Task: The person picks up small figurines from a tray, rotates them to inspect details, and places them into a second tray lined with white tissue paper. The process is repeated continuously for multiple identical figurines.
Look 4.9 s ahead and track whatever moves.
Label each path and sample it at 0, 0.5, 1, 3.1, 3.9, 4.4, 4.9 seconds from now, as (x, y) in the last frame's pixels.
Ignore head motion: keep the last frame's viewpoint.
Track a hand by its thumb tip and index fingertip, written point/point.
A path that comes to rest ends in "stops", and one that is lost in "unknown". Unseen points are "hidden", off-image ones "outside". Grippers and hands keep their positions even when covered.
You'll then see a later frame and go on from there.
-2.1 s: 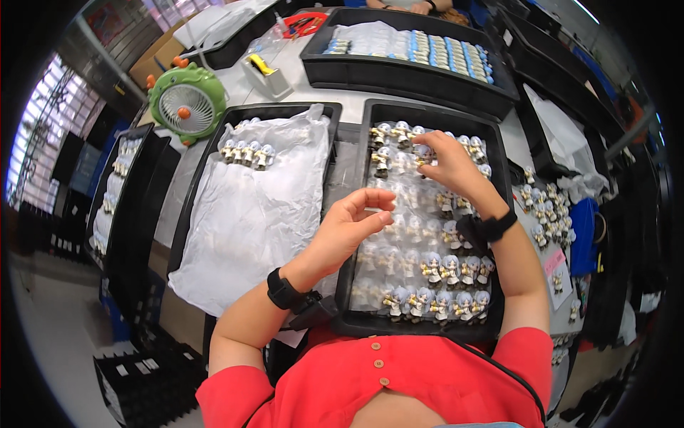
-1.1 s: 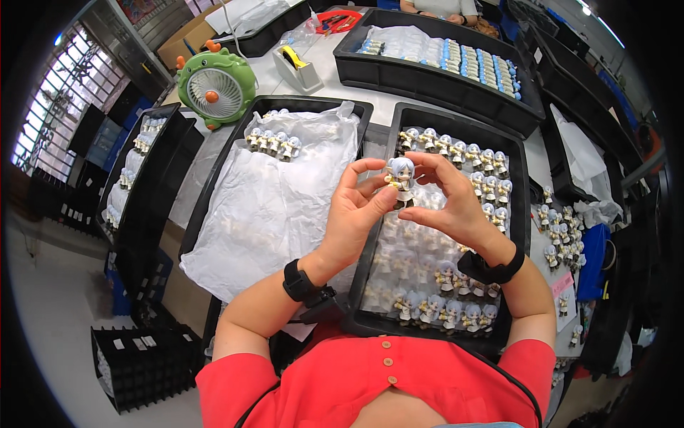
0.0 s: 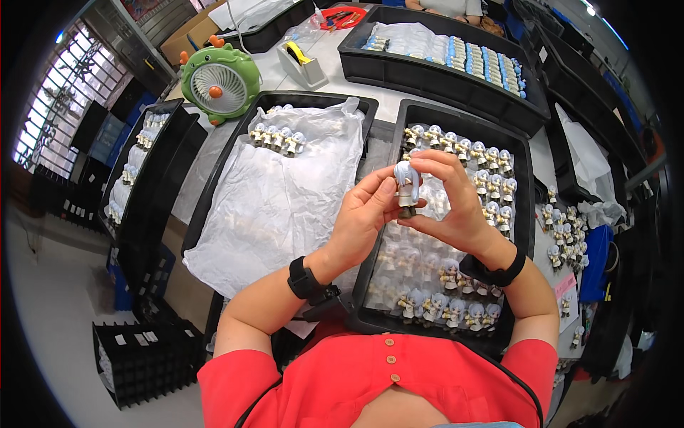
blue-haired figurine in white and gold: (406, 187) (407, 186) (405, 183) (311, 144) stops
blue-haired figurine in white and gold: (412, 162) (412, 162) (412, 162) (412, 162) (412, 162) (414, 152) (400, 188)
left hand: (393, 180)/(406, 164) (406, 190)/(414, 165) (393, 179)/(414, 163) (310, 151)/(302, 140) (429, 229)/(435, 215) (413, 207)/(414, 192) (409, 201)/(398, 162)
right hand: (405, 216)/(415, 163) (403, 218)/(412, 157) (402, 217)/(415, 158) (445, 148)/(449, 145) (425, 178)/(427, 144) (414, 173)/(411, 132) (407, 220)/(406, 160)

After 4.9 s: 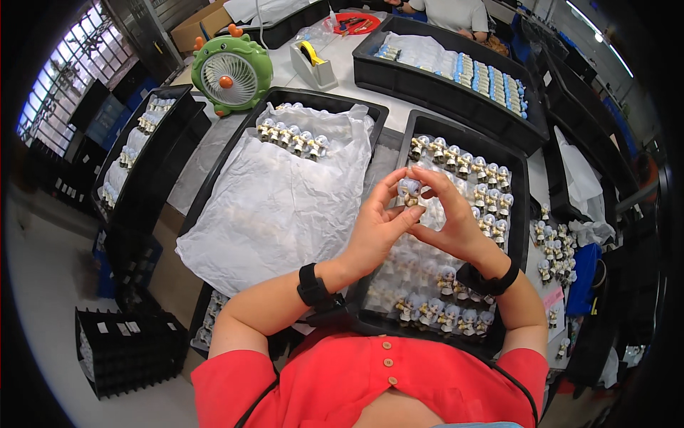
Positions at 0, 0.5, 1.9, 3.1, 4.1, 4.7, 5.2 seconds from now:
blue-haired figurine in white and gold: (409, 194) (414, 201) (413, 204) (411, 210) stops
left hand: (416, 207)/(405, 169) (410, 206)/(406, 179) (395, 192)/(400, 185) (408, 204)/(403, 194) (406, 203)/(403, 193) (408, 202)/(404, 192) (408, 202)/(410, 190)
right hand: (411, 225)/(416, 167) (411, 235)/(425, 167) (410, 236)/(424, 165) (406, 242)/(415, 176) stops

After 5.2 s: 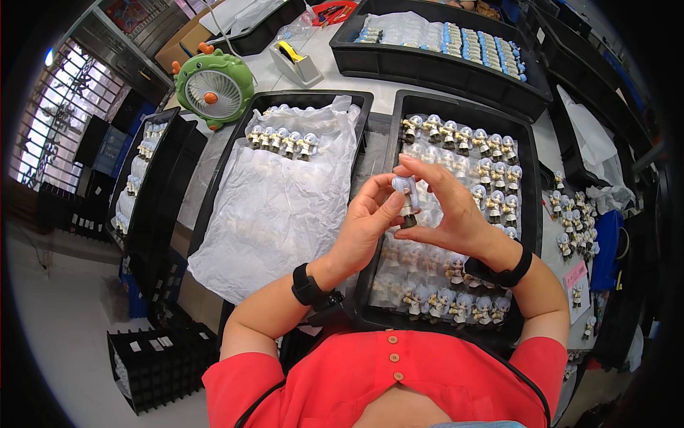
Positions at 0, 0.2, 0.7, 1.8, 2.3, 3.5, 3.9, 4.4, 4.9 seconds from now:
blue-haired figurine in white and gold: (406, 200) (405, 203) (405, 205) (404, 204) (403, 201) (399, 201) (400, 199) (406, 207) (388, 192)
left hand: (398, 192)/(403, 178) (402, 194)/(405, 179) (401, 194)/(407, 180) (393, 193)/(409, 178) (388, 190)/(407, 173) (381, 184)/(404, 170) (382, 184)/(402, 171) (395, 201)/(408, 179) (384, 179)/(389, 160)
right hand: (404, 236)/(401, 163) (403, 235)/(398, 168) (403, 238)/(398, 167) (403, 237)/(402, 167) (404, 235)/(402, 163) (429, 182)/(435, 133) (424, 188)/(425, 143) (413, 211)/(403, 189) (421, 186)/(418, 177)

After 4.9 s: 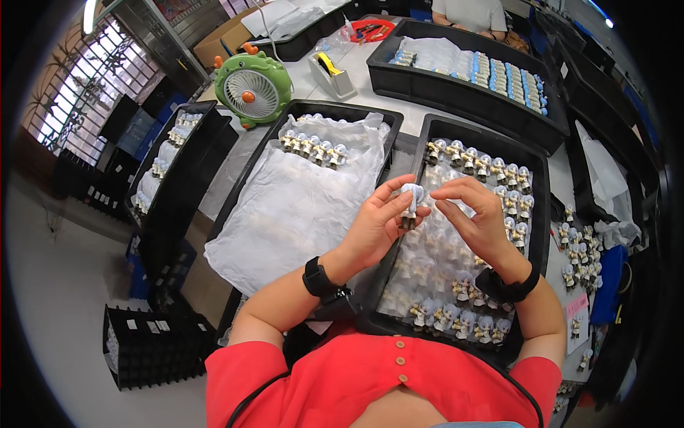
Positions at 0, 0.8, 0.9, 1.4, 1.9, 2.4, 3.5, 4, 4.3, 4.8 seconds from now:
blue-haired figurine in white and gold: (410, 204) (361, 153) (358, 155) (353, 159) stops
blue-haired figurine in white and gold: (500, 195) (500, 195) (500, 195) (500, 195) (493, 191) (424, 235) (424, 197) (425, 196) stops
left hand: (407, 193)/(413, 178) (361, 158)/(357, 145) (359, 160)/(354, 146) (342, 166)/(336, 146) (337, 181)/(335, 162) (428, 213)/(435, 188) (415, 210)/(427, 195) (412, 207)/(427, 192) (411, 205)/(427, 191) (407, 206)/(413, 199)
right hand: (440, 204)/(438, 195) (461, 178)/(459, 172) (469, 171)/(467, 164) (489, 192)/(495, 172) (491, 197)/(496, 177) (432, 230)/(444, 170) (419, 244)/(427, 174) (422, 238)/(428, 173) (424, 236)/(430, 170) (423, 237)/(435, 167)

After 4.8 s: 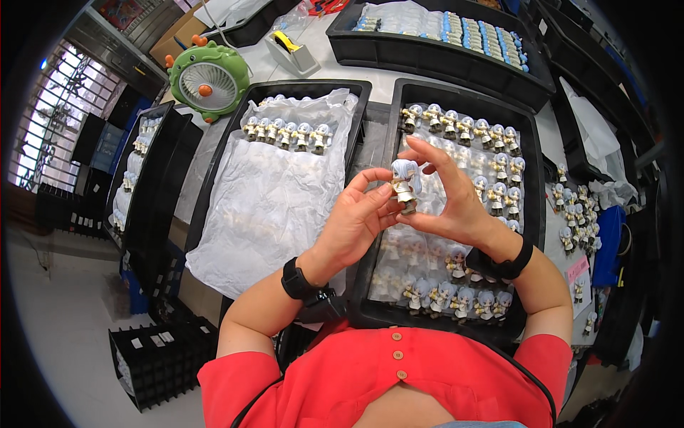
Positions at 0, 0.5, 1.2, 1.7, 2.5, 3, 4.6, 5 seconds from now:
blue-haired figurine in white and gold: (405, 186) (404, 194) (400, 188) (398, 186) (390, 177) (386, 176) (329, 129) (336, 133)
left hand: (385, 184)/(390, 174) (396, 189)/(408, 181) (381, 179)/(412, 175) (380, 176)/(405, 167) (381, 180)/(381, 160) (391, 187)/(383, 159) (340, 134)/(324, 120) (341, 136)/(337, 127)
right hand: (407, 216)/(410, 137) (403, 220)/(399, 155) (400, 221)/(399, 157) (400, 226)/(397, 157) (404, 210)/(400, 162) (409, 195)/(404, 168) (423, 167)/(420, 157) (421, 166)/(418, 158)

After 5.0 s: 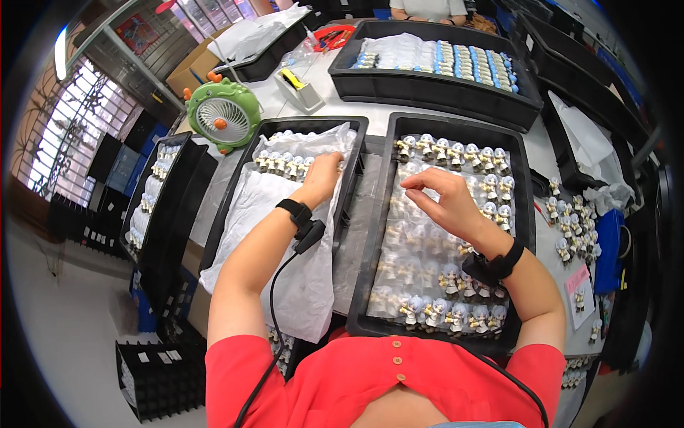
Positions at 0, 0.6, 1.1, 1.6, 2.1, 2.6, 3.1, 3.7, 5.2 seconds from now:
blue-haired figurine in white and gold: (489, 185) hidden hidden (394, 215) stops
left hand: (343, 168)/(340, 159) (331, 174)/(336, 159) (381, 210)/(389, 196) (384, 206)/(397, 192) (372, 200)/(389, 187) (372, 200)/(388, 186) (373, 200)/(389, 186) (373, 201)/(389, 186) (378, 206)/(397, 194)
right hand: (411, 192)/(407, 185) (448, 172)/(447, 159) (474, 176)/(467, 165) (405, 215)/(392, 187) (403, 223)/(393, 182) (396, 243)/(388, 179) (395, 242)/(389, 179) (396, 242)/(388, 178) (394, 239)/(385, 184)

